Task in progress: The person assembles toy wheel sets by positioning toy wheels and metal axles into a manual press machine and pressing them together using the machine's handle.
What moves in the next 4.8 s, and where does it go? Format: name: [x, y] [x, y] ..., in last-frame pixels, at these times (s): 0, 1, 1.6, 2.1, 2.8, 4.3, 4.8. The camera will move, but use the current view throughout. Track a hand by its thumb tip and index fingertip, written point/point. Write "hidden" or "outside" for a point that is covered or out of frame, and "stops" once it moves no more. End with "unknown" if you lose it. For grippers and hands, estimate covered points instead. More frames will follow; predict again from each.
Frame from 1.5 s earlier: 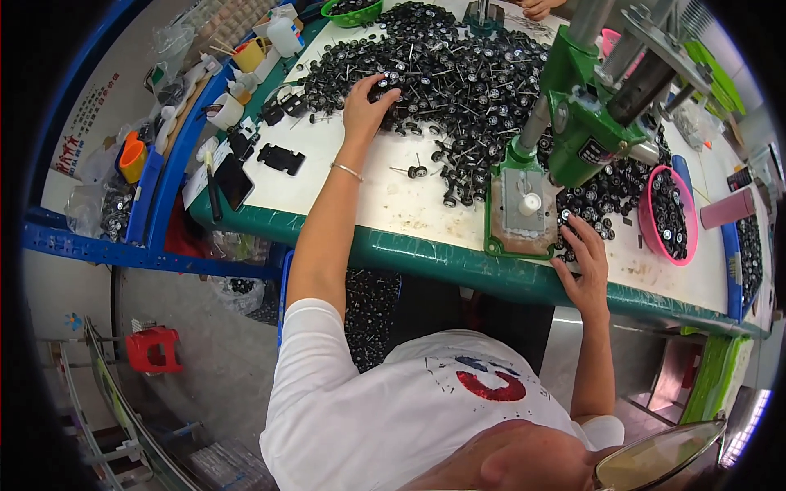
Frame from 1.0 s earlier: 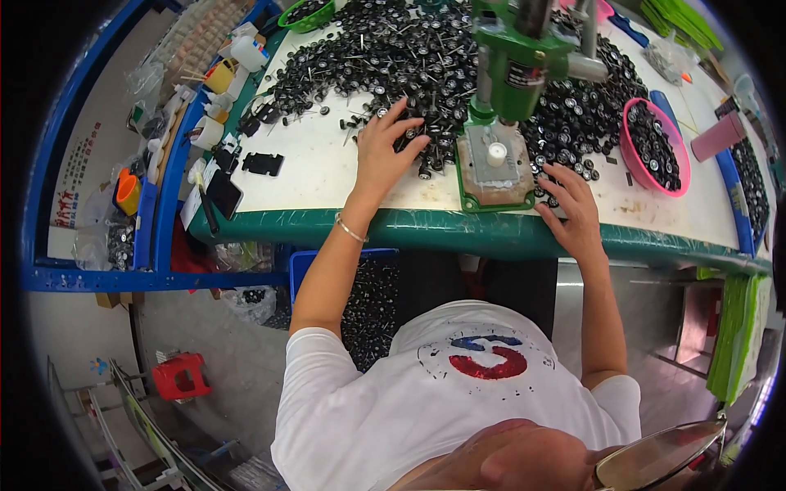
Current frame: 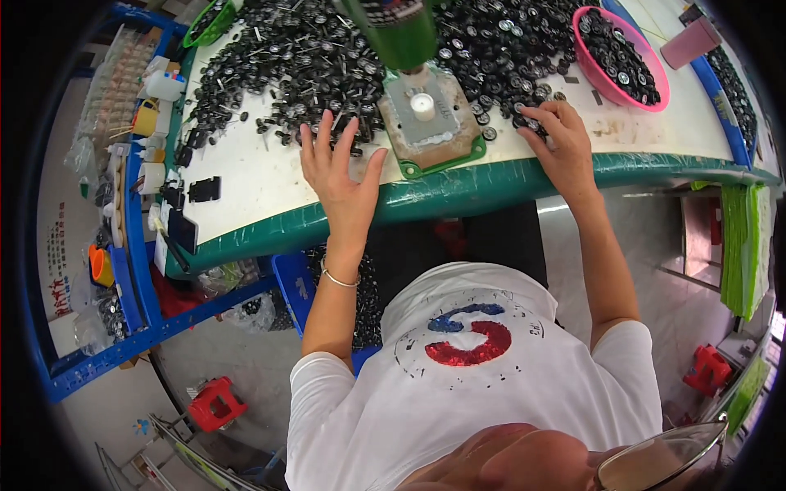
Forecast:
black toy wheel: [521, 120] [515, 120] [518, 106] [416, 102] stops
metal axle with black wheel: hidden hidden hidden [344, 146] [340, 147] [409, 88] [410, 91]
left hand: [377, 151]/[349, 121] [401, 49]/[395, 17] [348, 99]/[340, 79] [365, 150]/[351, 132] [341, 145]/[338, 142] [420, 88]/[417, 82] [418, 90]/[416, 82]
right hand: [523, 129]/[525, 109] [524, 128]/[524, 115] [523, 112]/[520, 98] [428, 111]/[421, 100] [458, 106]/[452, 76] unknown

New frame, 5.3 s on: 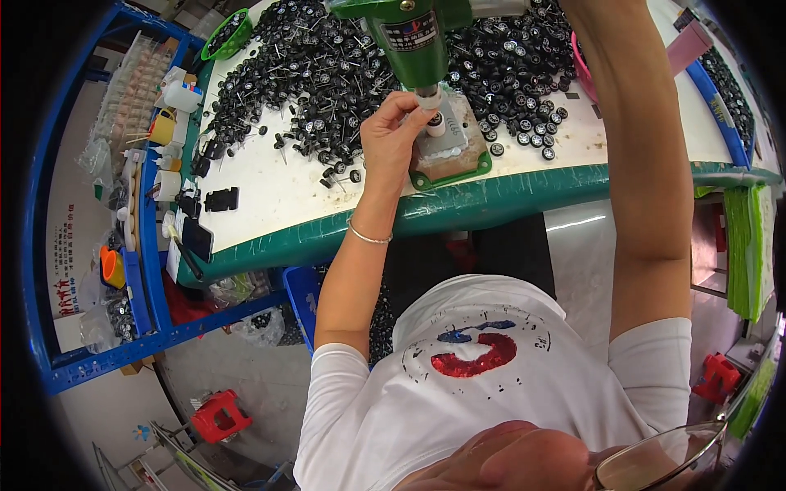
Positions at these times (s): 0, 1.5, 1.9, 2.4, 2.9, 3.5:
black toy wheel: [435, 119] [290, 179] [294, 197] stops
metal axle with black wheel: [430, 108] [304, 168] [298, 175] stops
black toy wheel: hidden hidden [543, 151] [543, 124] [453, 122] [433, 115]
metal axle with black wheel: hidden hidden [345, 179] [335, 152] [366, 148] [381, 137]
left hand: [433, 111]/[431, 102] [314, 173]/[309, 173] [352, 180]/[345, 168] [344, 156]/[335, 138] [371, 154]/[373, 144] [388, 145]/[388, 135]

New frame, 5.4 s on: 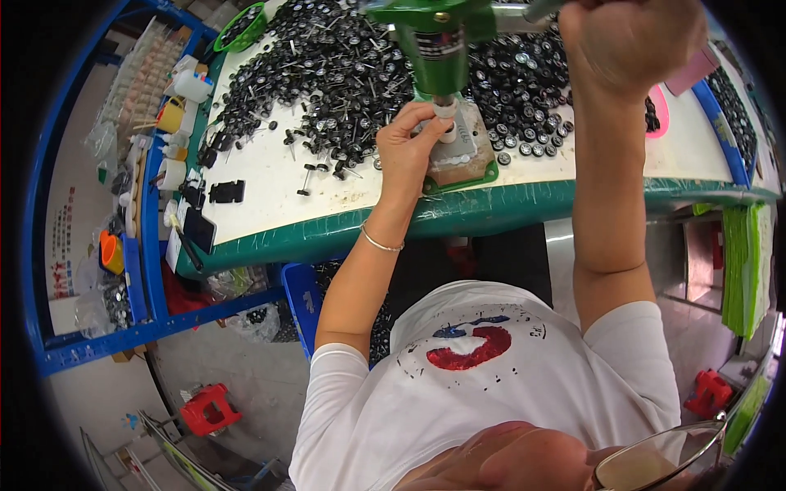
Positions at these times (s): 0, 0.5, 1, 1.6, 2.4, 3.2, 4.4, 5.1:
metal press handle: [544, 9] outside outside outside outside outside outside outside
black toy wheel: [448, 128] [439, 131] [293, 189] [297, 191] [304, 195] stops
metal axle with black wheel: [443, 118] [437, 117] [301, 169] [304, 171] [310, 175] stops
black toy wheel: hidden hidden hidden [502, 158] [443, 126] [441, 128] [441, 128] [407, 133]
metal axle with black wheel: hidden hidden hidden hidden [391, 174] [441, 111] [438, 120] [418, 101]
left hand: [448, 120]/[449, 110] [446, 115]/[443, 110] [306, 177]/[300, 175] [329, 168]/[324, 161] [393, 182]/[392, 170] [448, 111]/[449, 105] [445, 121]/[443, 115] [421, 109]/[419, 103]

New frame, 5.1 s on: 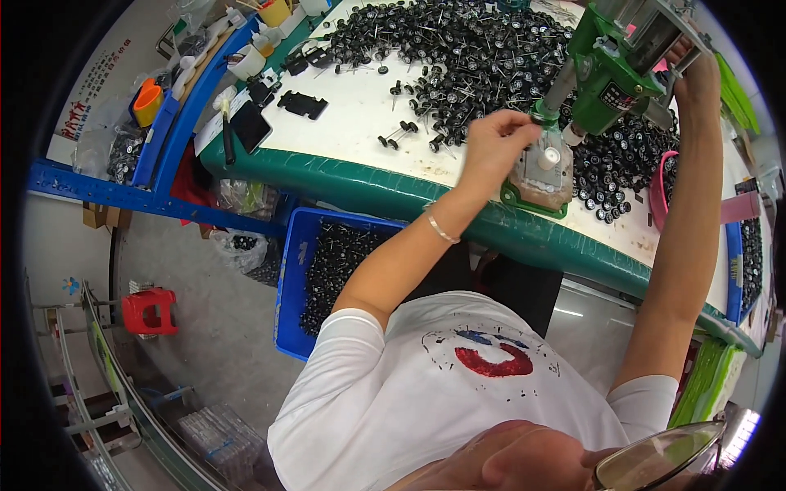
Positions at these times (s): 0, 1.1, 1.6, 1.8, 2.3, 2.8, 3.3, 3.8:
black toy wheel: hidden hidden hidden [608, 219] [595, 215] [589, 205] [544, 154] [545, 153]
metal axle with black wheel: hidden [475, 156] [475, 156] [475, 156] [475, 156] [475, 156] [466, 149] [515, 136]
left hand: [537, 132]/[534, 126] [300, 245]/[296, 238] [327, 418]/[369, 375] outside [362, 486]/outside [473, 164]/[478, 149] [467, 159]/[468, 147] [517, 146]/[519, 130]
right hand: [689, 27]/[677, 18] [588, 201]/[595, 189] [594, 209]/[599, 205] [595, 209]/[600, 205] [593, 220]/[599, 214] [589, 192]/[591, 184] [542, 142]/[541, 144] [572, 144]/[561, 132]

